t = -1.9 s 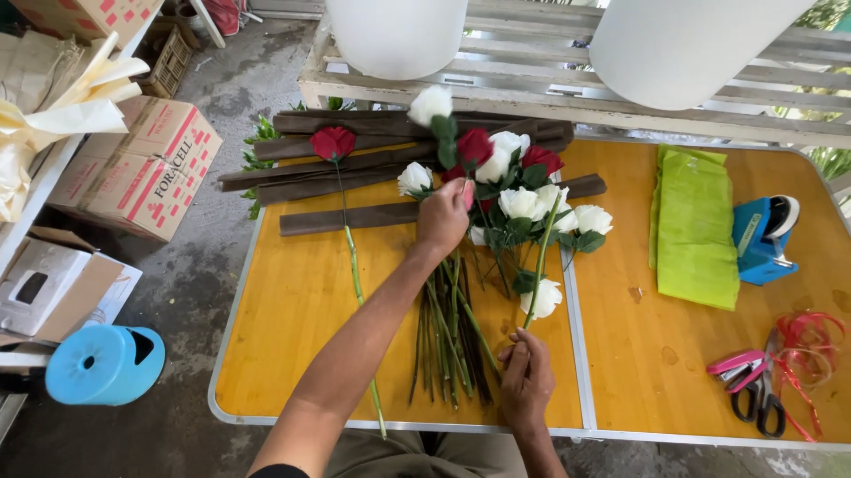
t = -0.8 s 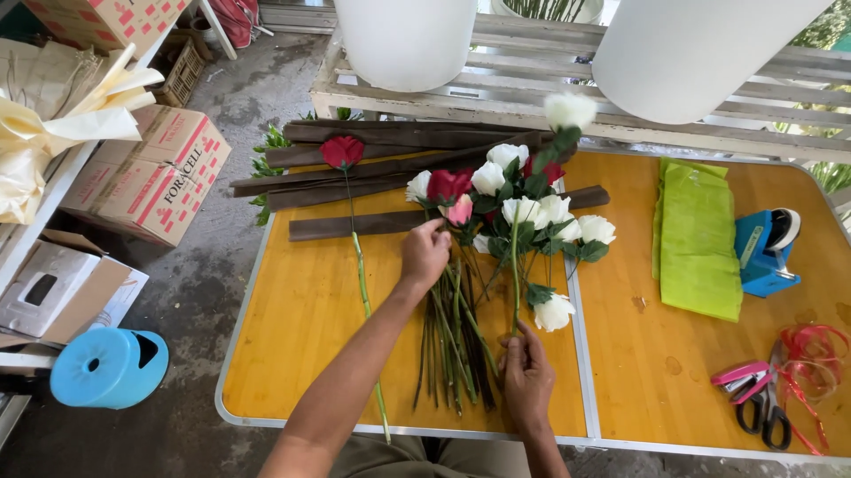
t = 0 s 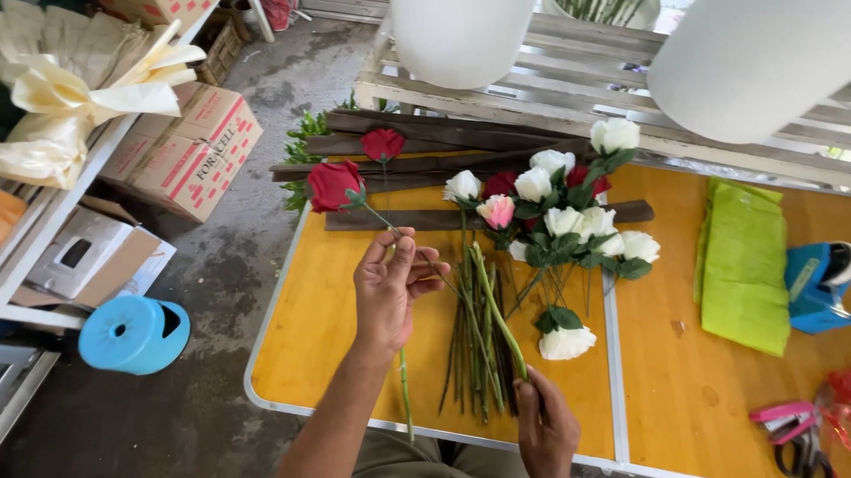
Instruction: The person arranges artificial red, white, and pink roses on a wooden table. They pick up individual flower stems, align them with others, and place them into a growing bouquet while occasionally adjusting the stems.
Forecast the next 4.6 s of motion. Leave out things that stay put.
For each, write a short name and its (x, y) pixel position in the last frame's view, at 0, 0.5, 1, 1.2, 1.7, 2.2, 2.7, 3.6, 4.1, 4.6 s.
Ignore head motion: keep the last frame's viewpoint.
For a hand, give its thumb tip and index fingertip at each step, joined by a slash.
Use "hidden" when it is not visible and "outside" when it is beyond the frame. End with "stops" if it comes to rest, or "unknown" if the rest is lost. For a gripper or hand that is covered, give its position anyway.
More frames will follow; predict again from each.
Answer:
red rose on thin wire: (339, 189) (223, 188) (216, 191) (214, 194) (223, 188) (304, 143) (438, 125) (588, 295) (569, 296) (559, 296)
green stem: (500, 319) (481, 331) (476, 331) (476, 333) (471, 329) (468, 332) (463, 346) (453, 379) (432, 400) (431, 392)
left hand: (409, 241)/(415, 238) (364, 252)/(370, 238) (361, 245)/(369, 238) (360, 246)/(369, 238) (368, 246)/(377, 236) (409, 241)/(417, 237) (471, 250)/(476, 240) (473, 377)/(479, 367) (461, 380)/(464, 385) (466, 368)/(466, 377)
right hand: (526, 389)/(528, 369) (507, 394)/(512, 377) (506, 395)/(511, 378) (505, 395)/(511, 378) (505, 397)/(510, 379) (502, 402)/(508, 387) (462, 426)/(471, 411) (505, 350)/(499, 345) (486, 350)/(485, 358) (488, 351)/(486, 349)

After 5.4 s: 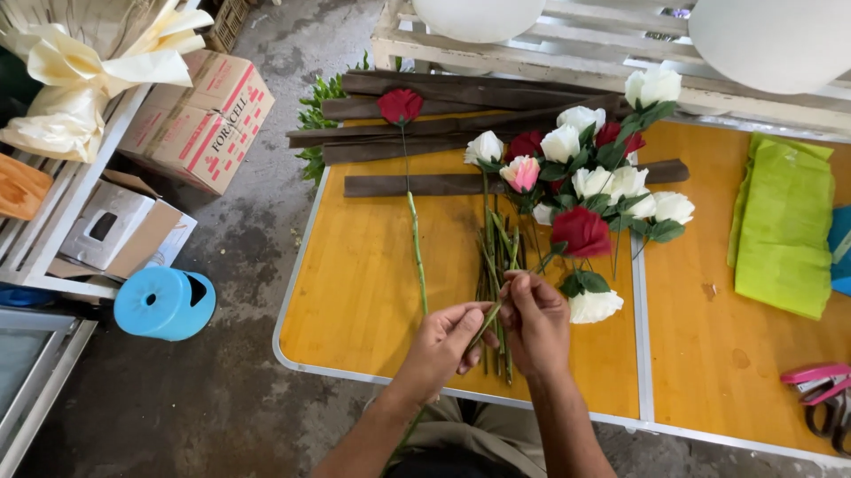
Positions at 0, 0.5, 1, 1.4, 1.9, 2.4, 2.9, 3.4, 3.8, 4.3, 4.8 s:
red rose on thin wire: (400, 110) (400, 110) (400, 110) (400, 110) (400, 110) (412, 73) (603, 148) (621, 256) (615, 265) (630, 306) (710, 286)
red rose on thin wire: (577, 235) (576, 214) (468, 163) (344, 118) (369, 125) stops
long knobby green stem: (423, 288) (423, 288) (423, 288) (423, 288) (423, 288) (424, 304) (323, 380) (307, 357) (331, 325) (415, 269) (488, 281)
green stem: (445, 372) (448, 372) (416, 349) (392, 268) (408, 274) stops
left hand: (482, 315)/(499, 313) (484, 335)/(497, 306) (429, 292)/(439, 270) (386, 202)/(372, 184) (406, 215)/(397, 201) (411, 204)/(426, 204) (450, 286)/(451, 260) (470, 309)/(474, 297) (490, 293)/(492, 306) (546, 284)/(543, 296) (529, 237)/(529, 252)
right hand: (518, 281)/(506, 280) (520, 270)/(517, 279) (467, 303)/(460, 290) (452, 327)/(440, 309) (418, 321)/(427, 298) (440, 346)/(443, 320) (477, 259)/(471, 252) (509, 301)/(499, 292) (544, 287)/(525, 286) (557, 282)/(560, 273) (650, 252)/(648, 253)

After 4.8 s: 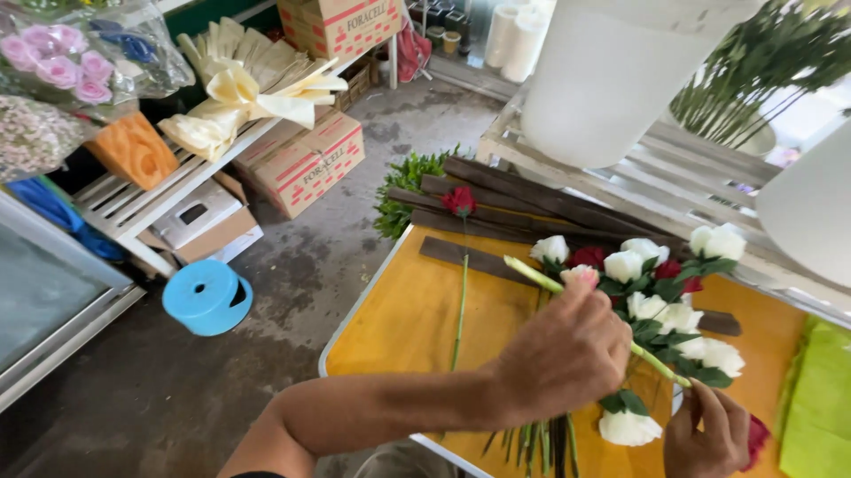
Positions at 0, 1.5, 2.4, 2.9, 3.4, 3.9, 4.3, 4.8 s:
red rose on thin wire: (754, 438) (819, 451) (723, 388) (716, 400) (719, 468) (677, 446) (744, 380) (759, 444)
long knobby green stem: (598, 325) (537, 331) (483, 363) (477, 363) (457, 375) (436, 368) (471, 343) (526, 359)
left hand: (603, 323)/(601, 334) (559, 372)/(563, 346) (537, 402)/(536, 392) (541, 392)/(525, 394) (529, 413)/(521, 415) (519, 417)/(511, 413) (541, 366)/(529, 377) (502, 297)/(489, 274)
right hand: (696, 385)/(695, 384) (631, 388)/(638, 382) (594, 405)/(583, 396) (596, 401)/(582, 393) (563, 421)/(551, 416) (555, 421)/(539, 419) (613, 381)/(595, 375) (641, 388)/(626, 388)

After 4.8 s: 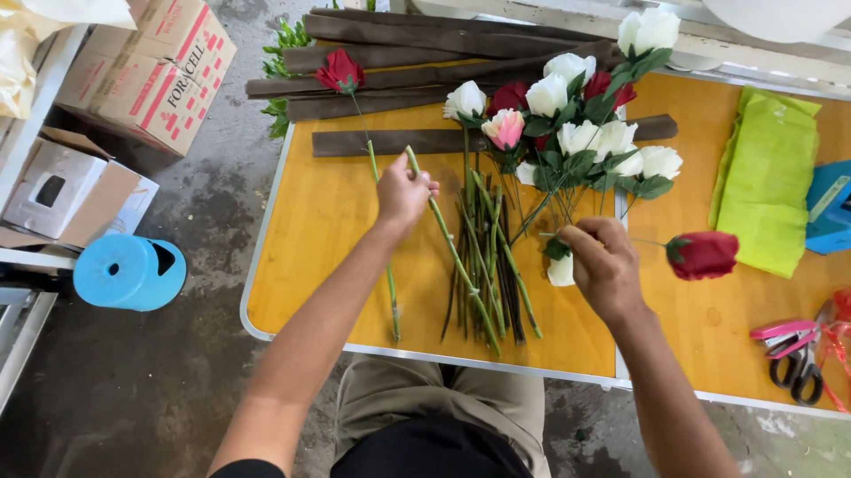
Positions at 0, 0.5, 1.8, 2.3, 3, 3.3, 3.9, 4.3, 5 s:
red rose on thin wire: (697, 254) (703, 291) (768, 295) (781, 271) (680, 262) (661, 254) (613, 271) (598, 212) (603, 269)
green stem: hidden hidden (431, 327) (408, 321) (369, 327) (369, 330) (360, 347) (409, 337) (384, 389)
left hand: (422, 178)/(403, 155) (504, 226)/(485, 230) (471, 318)/(499, 308) (480, 319)/(493, 303) (481, 308)/(481, 291) (481, 306)/(481, 295) (464, 305)/(466, 305) (460, 312)/(473, 302) (470, 339)/(462, 344)
right hand: (580, 234)/(564, 239) (592, 257)/(577, 262) (550, 300)/(547, 298) (535, 313)/(530, 301) (521, 290)/(514, 283) (510, 295)/(502, 285) (482, 303)/(476, 292) (496, 283)/(493, 273) (490, 315)/(491, 317)

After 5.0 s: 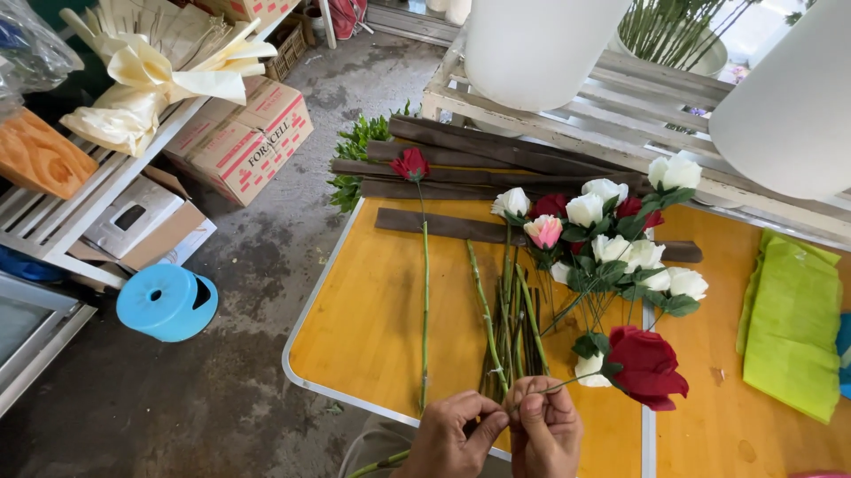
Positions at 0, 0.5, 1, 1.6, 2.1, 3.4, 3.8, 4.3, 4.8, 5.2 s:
red rose on thin wire: (641, 368) (598, 325) (388, 146) (397, 155) (395, 171) (402, 167) stops
red rose with leaves: (549, 206) (549, 206) (549, 206) (549, 206) (549, 206) (549, 206) (549, 206) (549, 206) (670, 162) (770, 164)
green stem: (419, 451) (451, 412) (413, 305) (414, 301) (414, 315) (418, 315) stops
left hand: (509, 415)/(499, 420) (498, 392)/(500, 399) (409, 244)/(401, 222) (412, 246)/(404, 227) (412, 264)/(401, 244) (409, 265)/(405, 251) stops
right hand: (530, 394)/(529, 398) (515, 370)/(512, 378) (597, 377)/(593, 373) (587, 373)/(584, 369) (592, 373)/(588, 371) (640, 286)/(639, 282) (638, 273)/(641, 271) (601, 275)/(606, 277) (649, 250)/(646, 251) (696, 252)/(704, 251)

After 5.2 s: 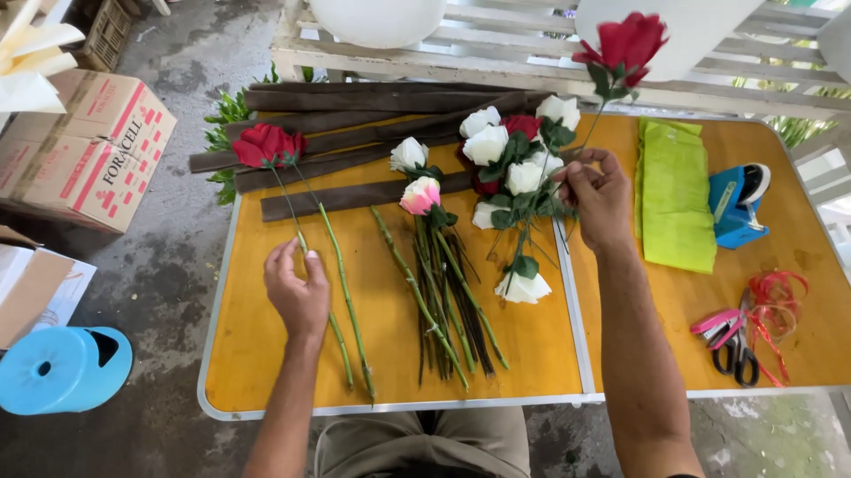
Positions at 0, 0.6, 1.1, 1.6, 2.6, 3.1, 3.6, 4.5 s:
red rose with leaves: (621, 56) (549, 181) (609, 201) (616, 204) (616, 207) (666, 236) (677, 246) (592, 196)
thick green stem: (472, 295) (472, 295) (472, 295) (478, 296) (447, 332) (424, 369) (433, 371) (422, 376)
left hand: (310, 255)/(300, 239) (395, 269)/(398, 264) (404, 272)/(400, 258) (474, 266)/(466, 289) (454, 320)/(464, 315) (421, 389)/(424, 368) (428, 391)/(429, 367) (420, 394)/(424, 373)
right hand: (576, 161)/(583, 158) (508, 285)/(510, 280) (534, 279)/(531, 278) (534, 281)/(531, 278) (529, 283)/(530, 281) (521, 297)/(528, 290) (514, 302)/(522, 295) (512, 283)/(505, 270)

